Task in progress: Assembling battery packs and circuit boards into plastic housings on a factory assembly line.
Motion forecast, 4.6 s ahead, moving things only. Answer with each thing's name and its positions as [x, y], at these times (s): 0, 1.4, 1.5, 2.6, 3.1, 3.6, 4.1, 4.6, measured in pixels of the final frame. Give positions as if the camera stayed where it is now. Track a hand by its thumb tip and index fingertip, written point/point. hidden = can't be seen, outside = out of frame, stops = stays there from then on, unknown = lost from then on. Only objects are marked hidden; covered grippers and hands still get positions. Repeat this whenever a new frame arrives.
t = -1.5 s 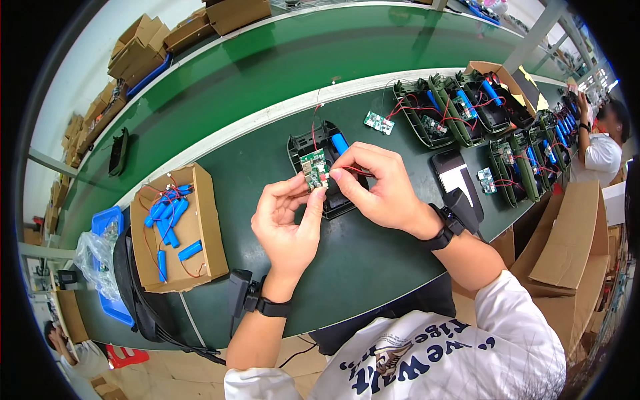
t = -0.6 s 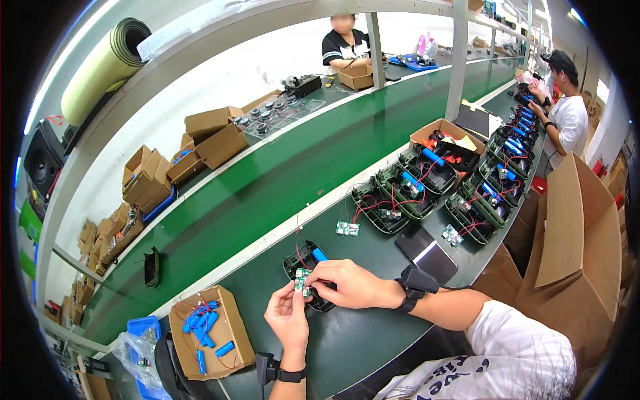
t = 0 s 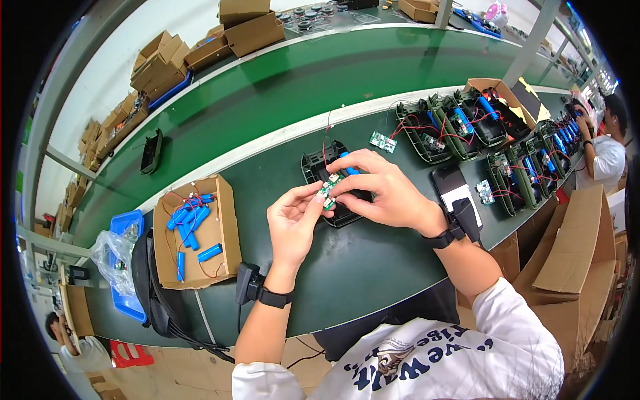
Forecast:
green circuit board: [329, 190] hidden hidden hidden [283, 176] [315, 180] [312, 177] [303, 171]
left hand: [321, 195]/[321, 182] [306, 166]/[306, 160] [313, 164]/[313, 157] [343, 156]/[343, 152] [275, 181]/[274, 179] [311, 191]/[305, 188] [309, 186]/[303, 182] [303, 187]/[291, 176]
right hand: [345, 198]/[337, 191] [293, 166]/[304, 157] [293, 167]/[304, 157] [286, 161]/[294, 150] [339, 178]/[340, 163] [348, 173]/[341, 157] [340, 166]/[339, 162] [339, 171]/[331, 173]

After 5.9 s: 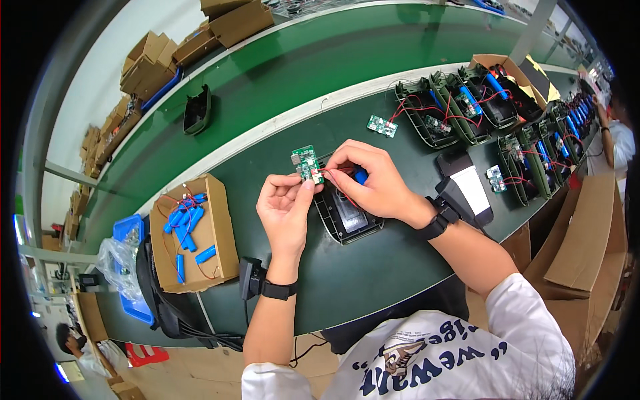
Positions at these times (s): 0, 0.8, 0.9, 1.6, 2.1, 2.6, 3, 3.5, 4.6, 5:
green circuit board: [307, 165] [313, 164] [312, 166] [330, 183] [325, 187] [324, 187] [310, 171] [306, 170] [308, 177] [307, 177]
left hand: [310, 183]/[298, 179] [315, 180]/[305, 175] [310, 179]/[302, 172] [323, 185]/[323, 172] [321, 185]/[323, 172] [320, 185]/[322, 172] [300, 181]/[296, 164] [306, 181]/[307, 161] [303, 177]/[302, 162] [303, 178]/[295, 159]
right hand: [332, 174]/[332, 171] [336, 175]/[332, 169] [347, 159]/[336, 148] [342, 191]/[336, 182] [339, 191]/[332, 183] [337, 189]/[334, 184] [344, 150]/[342, 133] [351, 127]/[348, 123] [348, 159]/[328, 142] [337, 173]/[335, 167]

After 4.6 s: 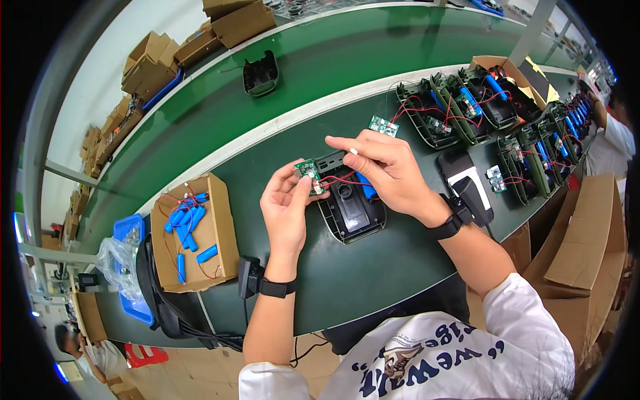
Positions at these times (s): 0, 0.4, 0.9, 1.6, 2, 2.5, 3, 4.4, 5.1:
green circuit board: [310, 176] [309, 175] [320, 177] [325, 178] [326, 185] [326, 194] [326, 201] [449, 96] [449, 96]
dark green plastic housing: [350, 198] [350, 198] [350, 198] [350, 198] [350, 198] [350, 198] [350, 198] [483, 98] [487, 97]
left hand: [305, 175]/[304, 160] [305, 176]/[297, 158] [318, 181]/[310, 166] [323, 185]/[317, 175] [321, 180]/[322, 166] [320, 182]/[326, 176] [323, 182]/[331, 181] [312, 165]/[314, 158] [319, 165]/[321, 159]
right hand: [351, 157]/[331, 140] [340, 171]/[338, 165] [343, 182]/[344, 177] [340, 185]/[346, 182] [344, 184]/[341, 178] [344, 194]/[334, 186] [344, 197]/[331, 188] [472, 95]/[488, 55] outside

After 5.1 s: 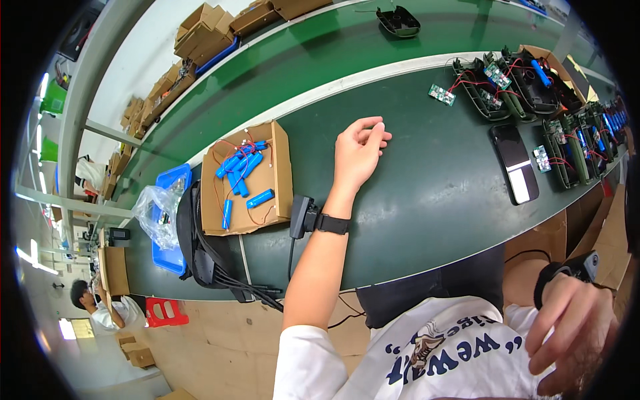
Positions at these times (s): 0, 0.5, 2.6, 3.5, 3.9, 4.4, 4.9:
dark green plastic housing: [399, 23] [399, 23] [399, 23] [440, 28] [429, 38] [439, 148] [443, 167]
left hand: [381, 125]/[382, 122] [383, 127]/[384, 122] [393, 138]/[391, 134] [395, 146]/[392, 143] [393, 142]/[391, 139] [388, 133]/[390, 129] [248, 103]/[242, 92]

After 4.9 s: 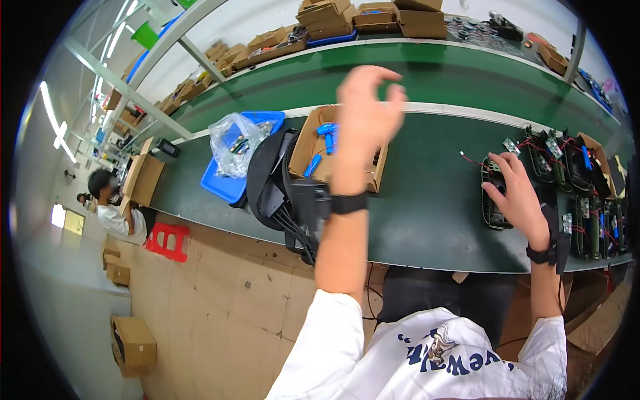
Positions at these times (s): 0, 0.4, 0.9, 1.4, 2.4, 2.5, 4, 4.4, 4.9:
green circuit board: hidden hidden hidden hidden [436, 124] [438, 133] hidden hidden [437, 148]
blue battery with red lead: [351, 167] [351, 167] [351, 167] [351, 167] [454, 112] [454, 123] [447, 134] [450, 137] [451, 139]
left hand: [392, 88]/[389, 78] [211, 147]/[207, 146] [239, 149]/[232, 152] [287, 116]/[279, 107] [451, 119]/[445, 123] [452, 126]/[449, 134] [441, 132]/[445, 142] [449, 137]/[450, 147] [452, 141]/[449, 145]
right hand: [490, 185]/[494, 159] [473, 176]/[472, 169] [466, 177]/[468, 174] [478, 171]/[478, 166] [485, 155]/[480, 155] [486, 153]/[481, 154] unknown

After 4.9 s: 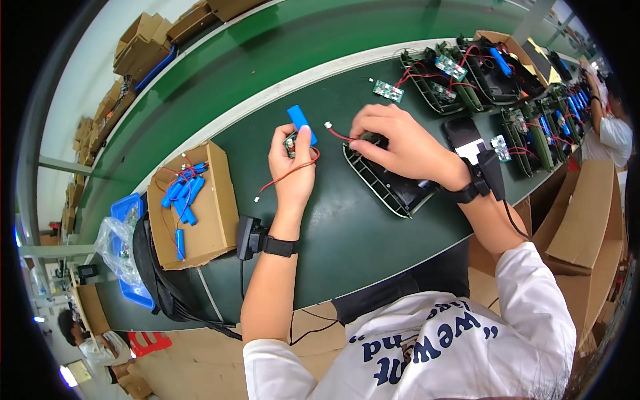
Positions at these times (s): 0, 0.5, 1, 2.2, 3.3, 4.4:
green circuit board: [290, 145] [290, 149] [303, 158] [359, 234] [351, 205] [332, 183]
blue battery with red lead: [302, 125] [302, 128] [316, 127] [404, 146] [412, 172] hidden
left hand: [305, 126]/[305, 130] [304, 131]/[305, 133] [325, 137]/[314, 134] [372, 207]/[375, 203] [374, 197]/[369, 194] [360, 175]/[352, 174]
right hand: [358, 146]/[359, 140] [357, 142]/[349, 134] [367, 125]/[354, 130] [407, 135]/[398, 130] [395, 196]/[388, 175] [374, 173]/[363, 165]

